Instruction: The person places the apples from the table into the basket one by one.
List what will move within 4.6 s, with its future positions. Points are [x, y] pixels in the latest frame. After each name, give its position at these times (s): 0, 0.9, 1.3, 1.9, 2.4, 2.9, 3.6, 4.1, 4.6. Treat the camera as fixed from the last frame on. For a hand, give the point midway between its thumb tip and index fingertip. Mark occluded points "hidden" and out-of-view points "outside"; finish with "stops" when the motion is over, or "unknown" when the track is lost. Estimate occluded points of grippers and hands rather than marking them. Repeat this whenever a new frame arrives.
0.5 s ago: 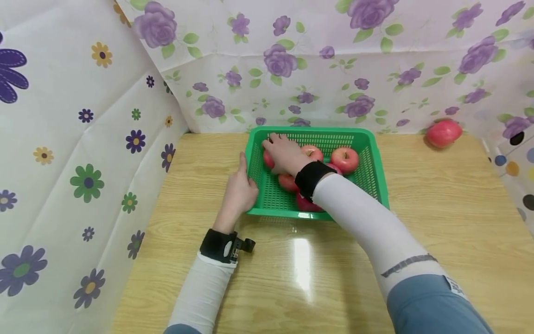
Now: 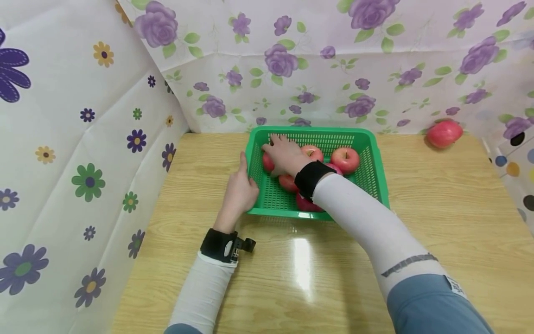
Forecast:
right hand: [263, 160] [271, 150] [298, 139] [406, 122] [449, 135] [440, 130] [437, 128] [426, 133] [429, 131]

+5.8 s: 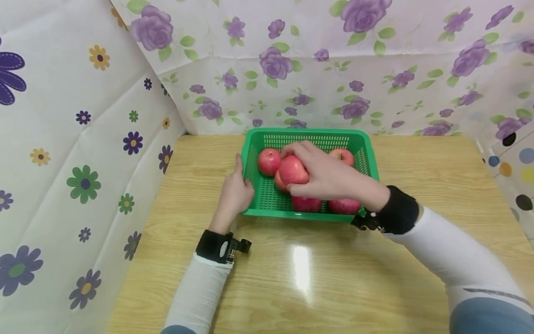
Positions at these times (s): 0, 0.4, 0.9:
oblong red apple: [294, 173] [278, 186] [265, 193]
right hand: [284, 172] [265, 189] [250, 190]

